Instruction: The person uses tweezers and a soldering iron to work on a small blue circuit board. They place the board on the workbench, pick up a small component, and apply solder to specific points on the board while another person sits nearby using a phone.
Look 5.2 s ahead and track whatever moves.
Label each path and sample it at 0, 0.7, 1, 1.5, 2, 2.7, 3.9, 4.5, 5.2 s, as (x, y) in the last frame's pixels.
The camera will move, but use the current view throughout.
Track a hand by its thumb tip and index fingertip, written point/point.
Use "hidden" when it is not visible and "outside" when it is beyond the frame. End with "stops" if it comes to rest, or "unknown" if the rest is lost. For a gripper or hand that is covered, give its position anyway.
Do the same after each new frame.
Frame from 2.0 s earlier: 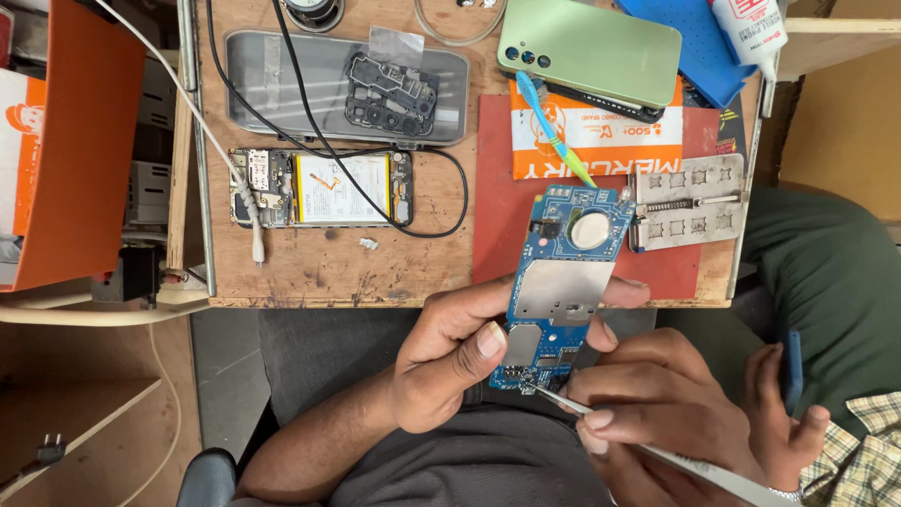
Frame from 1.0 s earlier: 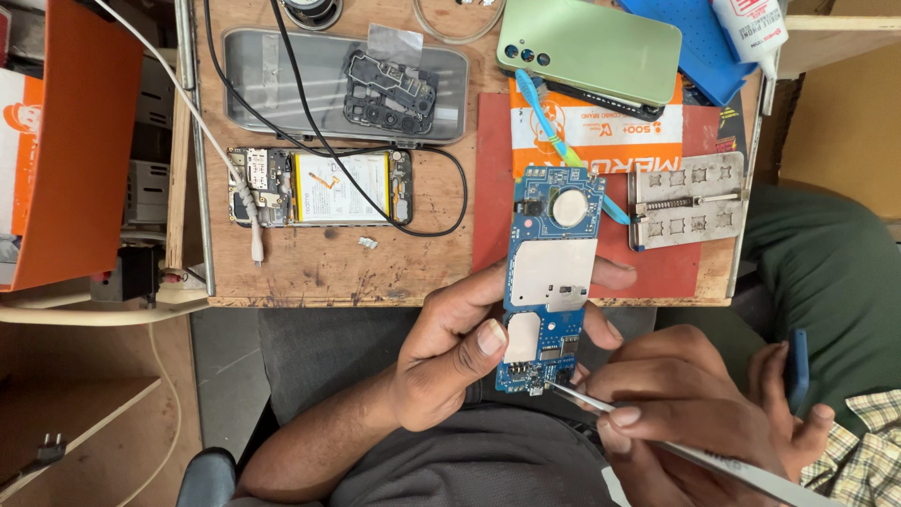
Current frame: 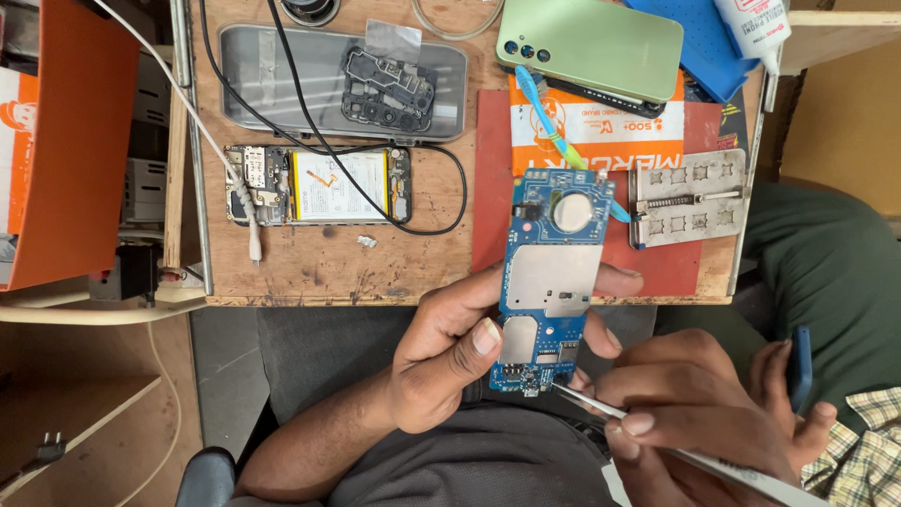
blue circuit board: (552, 282) (556, 287) (558, 290) (558, 292) (561, 290) (544, 282) (584, 242) (589, 254) (585, 246)
metal tweezers: (679, 453) (675, 455) (669, 458) (661, 461) (666, 454) (734, 445) (695, 249) outside outside
left hand: (486, 327)/(584, 280) (487, 332)/(581, 279) (494, 339)/(582, 278) (494, 348)/(584, 288) (495, 346)/(584, 285) (528, 352)/(559, 231) (556, 279)/(581, 198) (543, 288)/(587, 211) (541, 284)/(588, 209)
right hand: (607, 419)/(638, 423) (607, 424)/(632, 416) (599, 432)/(624, 418) (585, 434)/(612, 429) (592, 431)/(613, 423) (663, 409)/(709, 410) (651, 249)/(654, 237) outside outside

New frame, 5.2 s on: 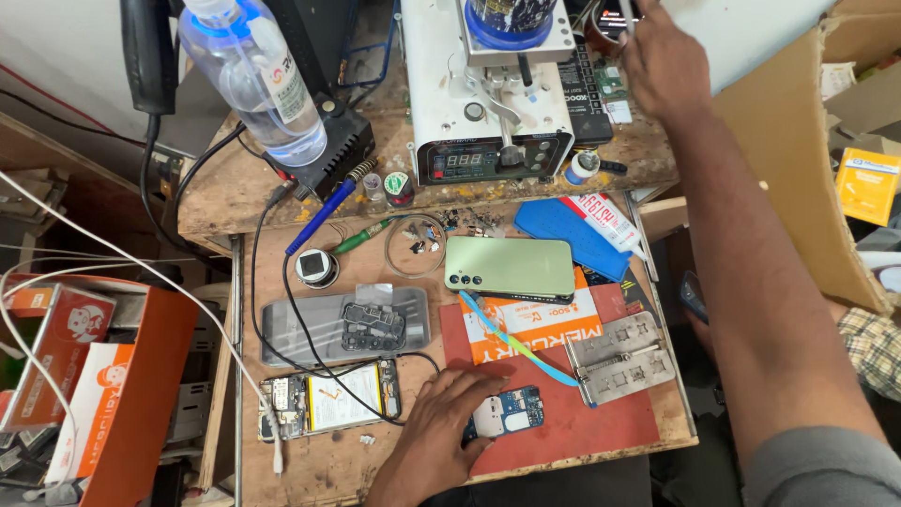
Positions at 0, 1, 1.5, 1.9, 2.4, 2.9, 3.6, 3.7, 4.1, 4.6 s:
metal tweezers: (626, 14) (636, 19) (639, 24) stops
right hand: (627, 42)/(640, 52) (633, 30)/(640, 14) (638, 35)/(637, 18) (639, 33)/(639, 39) (633, 35)/(636, 41) (633, 36)/(635, 36) (631, 35)/(634, 32) (630, 35)/(634, 31) (630, 32)/(632, 18) (632, 34)/(635, 29)

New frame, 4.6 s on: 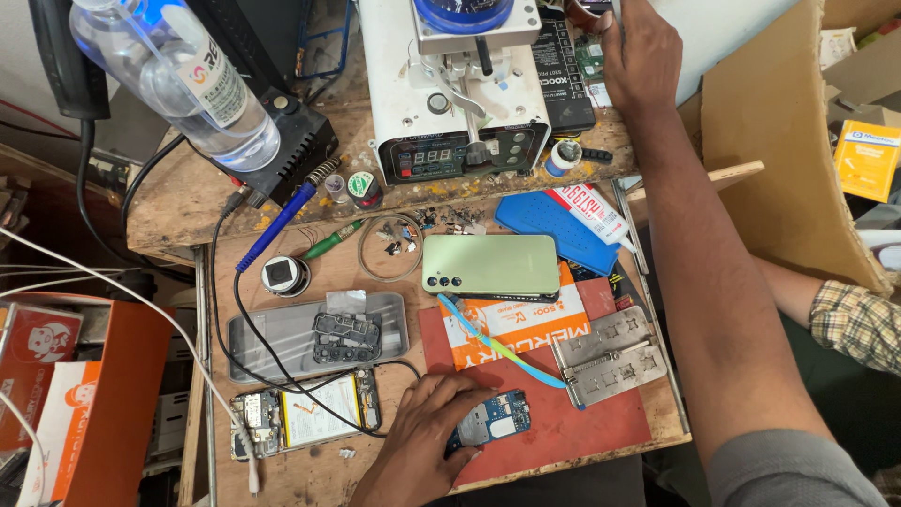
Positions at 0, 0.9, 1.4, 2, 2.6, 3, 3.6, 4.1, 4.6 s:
right hand: (613, 20)/(616, 14) (612, 20)/(615, 12) (615, 17)/(617, 14) (614, 18)/(617, 18) (612, 18)/(618, 20) (613, 19)/(618, 22) (677, 1)/(677, 9) (670, 2)/(674, 7) (661, 17)/(652, 24)

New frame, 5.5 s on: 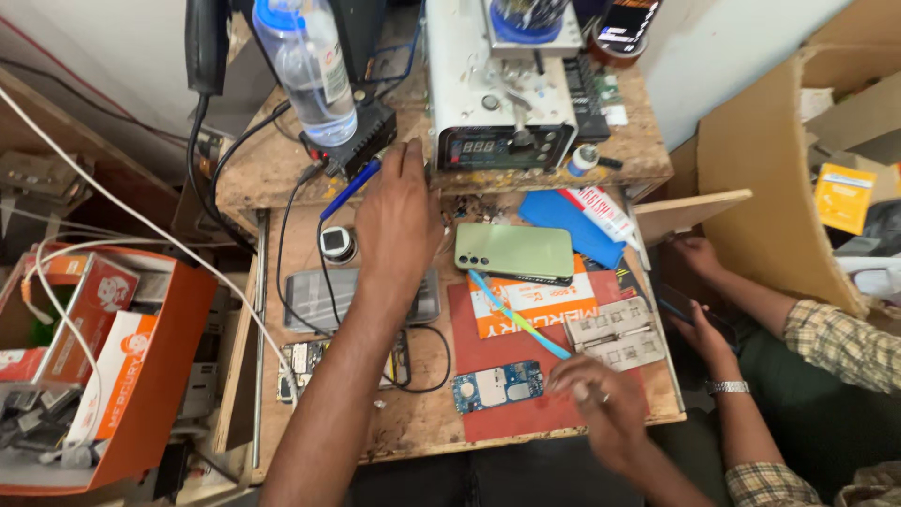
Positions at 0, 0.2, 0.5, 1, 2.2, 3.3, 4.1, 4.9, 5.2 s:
metal tweezers: (598, 394) (579, 457) (576, 464) (584, 434) (585, 430) (603, 417) (605, 419) (587, 444) (584, 441)
small solder wire spool with green label: hidden hidden hidden (566, 444) (553, 427) (505, 414) (482, 394) (529, 434) (525, 432)
left hand: (431, 194)/(414, 143) (424, 202)/(431, 165) (422, 200)/(432, 172) (568, 460)/(586, 438) (547, 416)/(558, 398) (542, 420)/(546, 411) (514, 392)/(504, 389) (566, 446)/(571, 416) (552, 441)/(556, 436)
right hand: (570, 385)/(562, 389) (558, 456)/(546, 461) (556, 459)/(543, 462) (552, 457)/(553, 421) (565, 428)/(561, 427) (585, 422)/(583, 421) (587, 414)/(585, 411) (575, 442)/(569, 429) (571, 440)/(574, 429)

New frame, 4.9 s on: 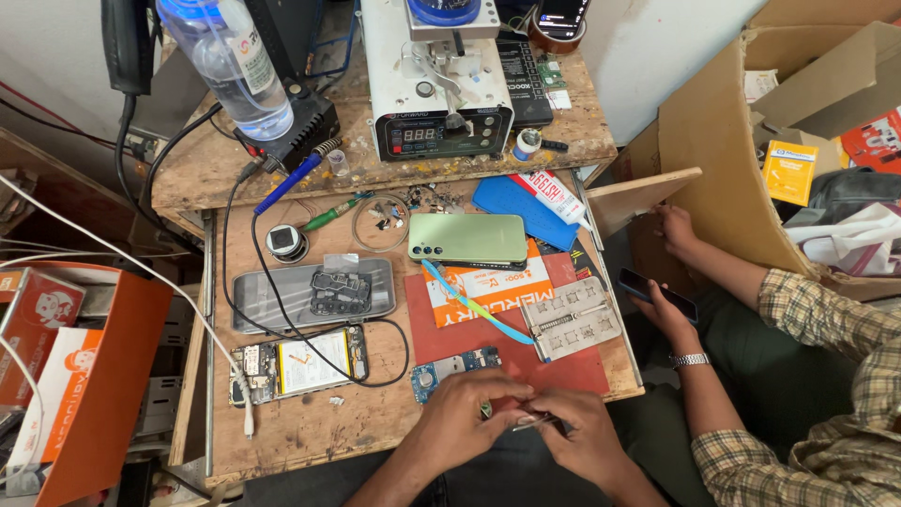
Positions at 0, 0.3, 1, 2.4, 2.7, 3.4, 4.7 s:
metal tweezers: (548, 418) (544, 415) (554, 416) (581, 392) (596, 385) (772, 129) hidden
small solder wire spool with green label: (486, 410) (484, 409) (468, 403) (447, 385) (443, 383) (425, 378) (428, 380)
left hand: (522, 419)/(526, 389) (510, 416)/(514, 411) (502, 413)/(500, 411) (487, 377)/(490, 374) (484, 375)/(486, 371) (466, 368)/(468, 365) (469, 372)/(474, 369)
right hand: (536, 418)/(530, 405) (532, 416)/(533, 404) (539, 416)/(537, 405) (563, 386)/(561, 377) (597, 377)/(569, 375) (673, 261)/(651, 247) (640, 286)/(599, 276)

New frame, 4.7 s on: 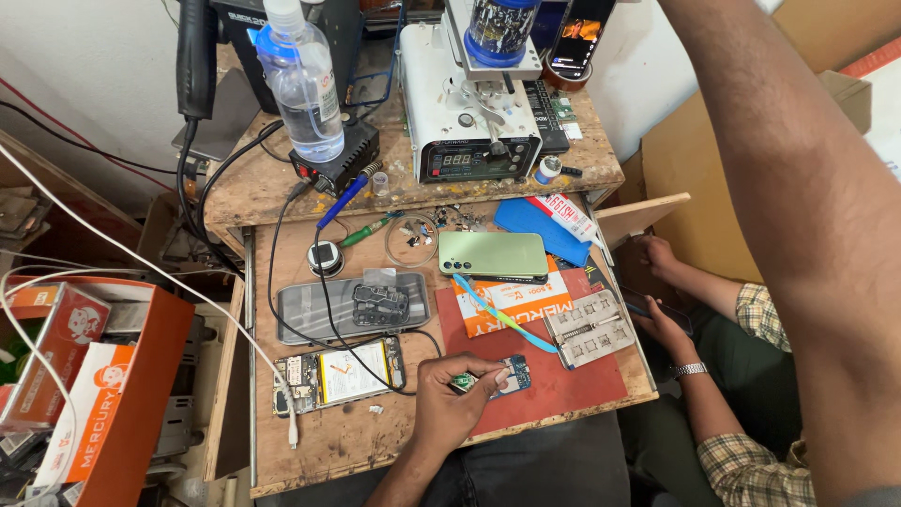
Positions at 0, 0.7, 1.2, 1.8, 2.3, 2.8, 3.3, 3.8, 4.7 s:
small solder wire spool with green label: (463, 382) (463, 385) (463, 384) (464, 384) (464, 384) (465, 385) (465, 384) (466, 401) hidden
left hand: (502, 374)/(505, 371) (503, 376)/(504, 372) (503, 376)/(505, 371) (503, 375)/(506, 370) (502, 375)/(506, 369) (503, 377)/(506, 372) (504, 377)/(506, 372) (498, 392)/(499, 387) (522, 417)/(518, 420)
right hand: (642, 300)/(604, 291) (640, 294)/(607, 282) (645, 298)/(610, 287) (645, 294)/(616, 280) (640, 296)/(607, 283) (643, 294)/(615, 281) (646, 295)/(621, 282) (691, 223)/(676, 218) (579, 452)/(581, 432)

